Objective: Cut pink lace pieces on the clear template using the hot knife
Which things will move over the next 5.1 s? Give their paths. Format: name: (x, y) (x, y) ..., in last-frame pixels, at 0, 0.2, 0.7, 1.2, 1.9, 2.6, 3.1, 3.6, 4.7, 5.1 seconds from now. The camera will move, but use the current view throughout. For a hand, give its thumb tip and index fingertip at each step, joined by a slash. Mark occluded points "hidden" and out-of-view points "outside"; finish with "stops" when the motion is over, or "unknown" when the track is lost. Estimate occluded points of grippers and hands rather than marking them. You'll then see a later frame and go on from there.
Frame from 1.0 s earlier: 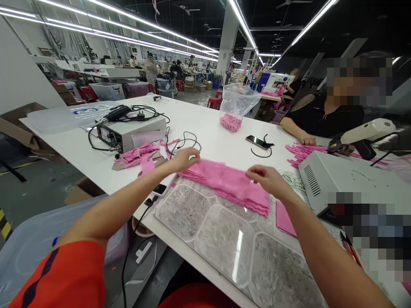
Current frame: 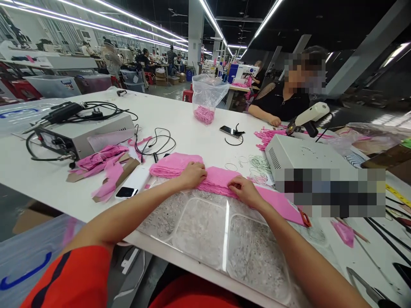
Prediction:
pink lace piece: (218, 177) (219, 177) (207, 194) (200, 213) stops
pink lace piece: hidden hidden (221, 177) (212, 178) (210, 177) (209, 176) (213, 176) (221, 182) (246, 182) (282, 194)
left hand: (206, 176)/(204, 180) (206, 172)/(205, 176) (188, 197)/(187, 203) (201, 180)/(200, 182) (204, 173)/(203, 178) (205, 173)/(203, 177) (208, 180)/(208, 179) (215, 182)/(215, 183) (254, 200)/(236, 190) (260, 192)/(257, 193)
right hand: (230, 186)/(228, 188) (228, 185)/(228, 185) (228, 205)/(220, 204) (218, 181)/(216, 179) (211, 178)/(210, 176) (210, 174)/(209, 177) (214, 175)/(212, 169) (228, 183)/(226, 179) (255, 171)/(255, 173) (305, 189)/(305, 192)

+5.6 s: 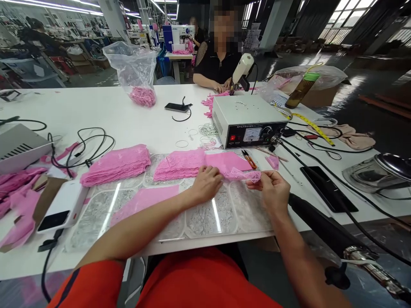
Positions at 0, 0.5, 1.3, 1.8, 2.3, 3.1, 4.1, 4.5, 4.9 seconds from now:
pink lace piece: (239, 175) (237, 183) (233, 198) (231, 205) (228, 204) (228, 204) hidden hidden hidden
plain pink fabric piece: (226, 161) (226, 161) (226, 161) (226, 161) (226, 162) (224, 162) (230, 202) stops
left hand: (222, 182)/(220, 182) (208, 199)/(206, 202) (208, 208)/(207, 209) (210, 203)/(211, 201) (211, 169)/(210, 172) (211, 165)/(210, 169) (212, 214)/(207, 219) (211, 219)/(209, 221) (211, 222)/(207, 226)

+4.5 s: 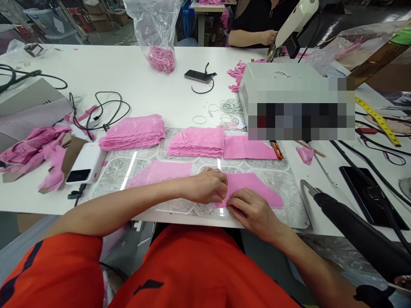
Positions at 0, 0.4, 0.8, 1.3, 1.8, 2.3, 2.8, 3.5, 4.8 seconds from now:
plain pink fabric piece: (246, 188) (244, 187) (245, 188) (245, 188) (245, 188) (245, 186) (240, 184) (174, 176) (175, 180)
left hand: (221, 201)/(218, 202) (220, 204)/(216, 206) (217, 203)/(217, 208) (218, 204)/(215, 207) (216, 204)/(214, 209) (215, 194)/(216, 198) (211, 194)/(214, 198) (156, 157)/(161, 171) (138, 178)/(151, 171)
right hand: (231, 204)/(228, 207) (231, 203)/(228, 206) (232, 203)/(229, 206) (232, 203)/(228, 205) (232, 203)/(228, 205) (230, 197)/(228, 199) (264, 179)/(256, 176) (171, 168)/(164, 169) (185, 188)/(180, 190)

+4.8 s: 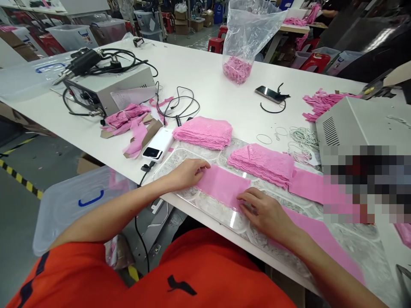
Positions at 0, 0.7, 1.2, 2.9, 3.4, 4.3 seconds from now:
plain pink fabric piece: (321, 240) (321, 240) (318, 233) (305, 233) stops
plain pink fabric piece: (223, 186) (218, 185) (212, 172) stops
left hand: (199, 172)/(210, 169) (190, 176)/(196, 181) (282, 236)/(299, 236) (316, 251)/(347, 267) (317, 253)/(338, 261) (318, 254)/(336, 261)
right hand: (244, 202)/(237, 201) (251, 204)/(243, 201) (372, 261)/(358, 251) outside unknown

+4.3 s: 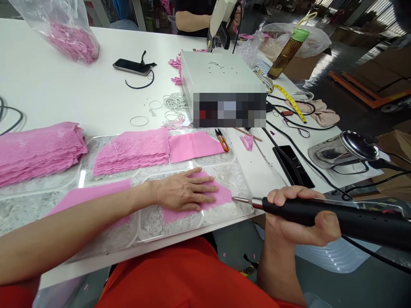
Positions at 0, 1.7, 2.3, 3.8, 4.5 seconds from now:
black hot knife: (337, 220) (266, 224) (183, 271) (253, 238) (133, 306)
left hand: (201, 210)/(216, 202) (163, 213)/(177, 208) (153, 218)/(171, 218) (143, 217)/(169, 217) (145, 220)/(169, 227)
right hand: (323, 214)/(300, 198) (299, 216)/(278, 201) (236, 235)/(217, 211) (293, 234)/(272, 209) (211, 250)/(194, 224)

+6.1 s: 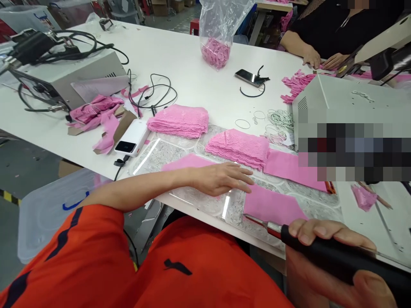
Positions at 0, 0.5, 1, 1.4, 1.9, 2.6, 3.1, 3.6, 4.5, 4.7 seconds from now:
black hot knife: (353, 261) (323, 234) (315, 227) (310, 222) (306, 220) (302, 219) (285, 189) (202, 162) (176, 162) (175, 162)
left hand: (230, 186)/(246, 196) (202, 193)/(214, 191) (203, 200)/(217, 194) (203, 201)/(217, 195) (203, 202)/(218, 195) (203, 202)/(217, 195) (175, 166)/(189, 167) (151, 170)/(171, 171) (154, 172)/(173, 171) (155, 171)/(173, 172)
right hand: (362, 276)/(334, 237) (304, 232)/(288, 207) (298, 225)/(283, 202) (293, 220)/(278, 197) (286, 215)/(273, 197) (278, 212)/(268, 201) (277, 181)/(281, 159) (186, 161)/(189, 145) (164, 163)/(164, 151) (162, 163)/(163, 153)

